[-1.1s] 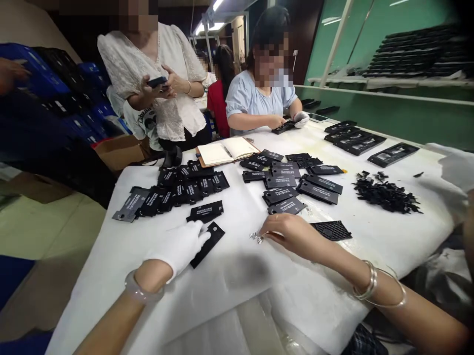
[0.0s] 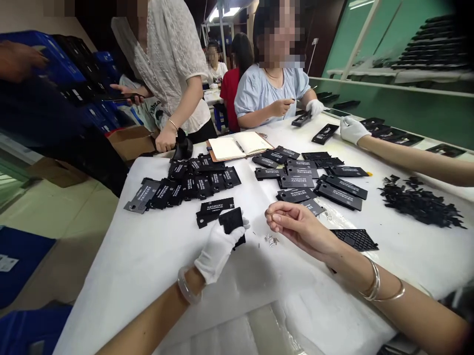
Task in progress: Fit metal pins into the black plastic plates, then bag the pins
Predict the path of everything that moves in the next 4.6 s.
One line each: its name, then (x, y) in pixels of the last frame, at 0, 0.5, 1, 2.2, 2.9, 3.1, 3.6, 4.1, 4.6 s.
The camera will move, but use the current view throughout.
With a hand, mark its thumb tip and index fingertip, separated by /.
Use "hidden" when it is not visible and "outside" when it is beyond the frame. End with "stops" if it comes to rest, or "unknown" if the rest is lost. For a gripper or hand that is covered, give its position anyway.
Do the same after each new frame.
black plastic plate: (232, 225) (233, 226) (230, 229) (220, 224) stops
small metal pin: (266, 215) (251, 233) (250, 231) (242, 222) hidden hidden hidden hidden hidden
left hand: (249, 225)/(246, 218) (248, 222)/(246, 207) (250, 224)/(251, 216) (235, 214)/(232, 203) (242, 218)/(242, 213) (242, 218)/(242, 212) (243, 220)/(241, 211) (244, 219)/(241, 215) (242, 221)/(238, 214)
right hand: (273, 219)/(268, 214) (253, 233)/(259, 233) (254, 232)/(262, 235) (256, 236)/(241, 228) (257, 235)/(242, 223) (257, 235)/(243, 225) stops

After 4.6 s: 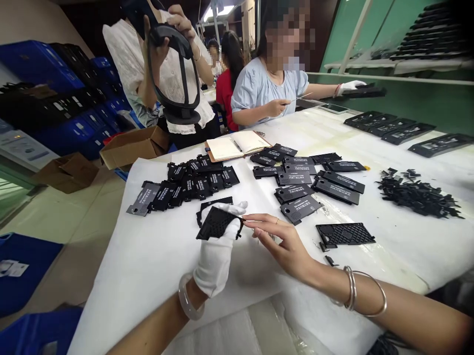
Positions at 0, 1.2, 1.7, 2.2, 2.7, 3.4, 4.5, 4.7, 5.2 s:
black plastic plate: (345, 235) (345, 235) (344, 237) (342, 186) (313, 141) (263, 159) hidden hidden hidden
black plastic plate: (219, 225) (342, 217) (346, 231) (342, 180) (314, 137) (263, 156) (261, 171) stops
black plastic plate: (216, 201) (216, 201) (216, 201) (216, 201) (216, 201) (216, 201) (232, 225) (230, 223) (222, 221)
left hand: (239, 219)/(235, 213) (255, 229)/(259, 226) (249, 227)/(252, 225) (247, 231)/(254, 229) (254, 227)/(251, 232) (249, 233)/(256, 233) (236, 228)/(247, 222) (233, 230)/(244, 220) (229, 218)/(226, 213)
right hand: (256, 232)/(242, 226) (363, 232)/(346, 207) (355, 244)/(337, 218) (346, 190)/(335, 173) (311, 148)/(311, 144) (266, 162)/(261, 158) (247, 226)/(233, 214) (256, 217)/(250, 217) (262, 225)/(258, 228)

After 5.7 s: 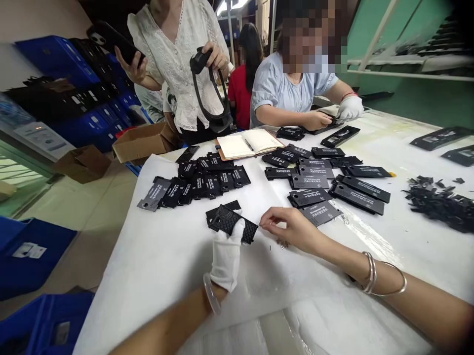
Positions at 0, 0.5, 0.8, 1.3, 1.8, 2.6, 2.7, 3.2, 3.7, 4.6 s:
black plastic plate: (233, 224) (235, 225) (237, 227) (239, 227) (233, 227) (230, 229) (230, 229) (230, 230) (231, 231) (262, 215)
left hand: (244, 221)/(243, 217) (246, 221)/(244, 215) (249, 223)/(247, 215) (252, 224)/(252, 223) (242, 221)/(238, 214) (242, 224)/(239, 222) (242, 225)/(239, 223) (242, 224)/(236, 218) (241, 228)/(233, 222) (258, 232)/(242, 215)
right hand: (265, 228)/(261, 229) (259, 227)/(257, 229) (259, 229)/(260, 229) (258, 235)/(262, 230) (263, 230)/(252, 229) (265, 232)/(249, 228) (264, 232)/(248, 228) (266, 231)/(250, 228) (266, 231)/(252, 232) (279, 226)/(269, 205)

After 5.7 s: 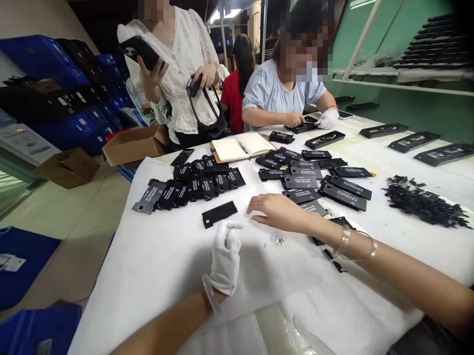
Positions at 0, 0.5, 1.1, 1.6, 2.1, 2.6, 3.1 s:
black plastic plate: (219, 214) (230, 203) (231, 230) (233, 228) (231, 229) (232, 230) (232, 233)
left hand: (235, 229)/(239, 230) (241, 224)/(242, 226) (240, 219)/(239, 216) (242, 220)/(241, 216) (242, 218)/(237, 212) (244, 220)/(241, 216) (244, 223)/(239, 218)
right hand: (255, 217)/(250, 215) (240, 211)/(240, 199) (263, 243)/(265, 248) (263, 237)/(263, 241) (257, 218)/(255, 219) (253, 223)/(253, 225) (255, 226)/(255, 229)

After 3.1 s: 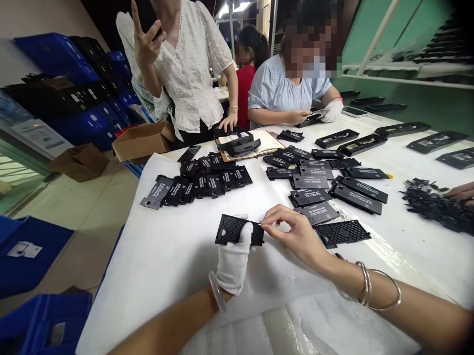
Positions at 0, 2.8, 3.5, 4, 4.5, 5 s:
left hand: (251, 222)/(246, 217) (245, 222)/(240, 216) (247, 227)/(240, 222) (242, 225)/(239, 221) (245, 227)/(243, 223) (246, 227)/(239, 223)
right hand: (263, 226)/(263, 229) (270, 230)/(258, 227) (267, 236)/(253, 229) stops

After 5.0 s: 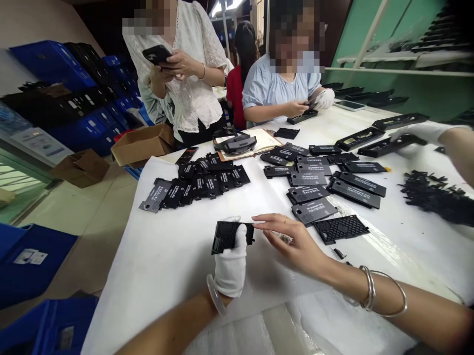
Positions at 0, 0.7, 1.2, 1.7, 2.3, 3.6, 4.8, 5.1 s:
black plastic plate: (233, 237) (241, 235) (244, 233) (248, 227) stops
left hand: (244, 227)/(237, 223) (252, 231)/(249, 228) (252, 231)/(253, 228) (253, 221)/(235, 203) (252, 221)/(242, 209) stops
right hand: (266, 232)/(252, 229) (306, 204)/(317, 223) (333, 199)/(344, 220) (340, 201)/(350, 222) (346, 201)/(356, 223) (398, 218)/(390, 207) (453, 212)/(409, 207) (466, 210)/(418, 214)

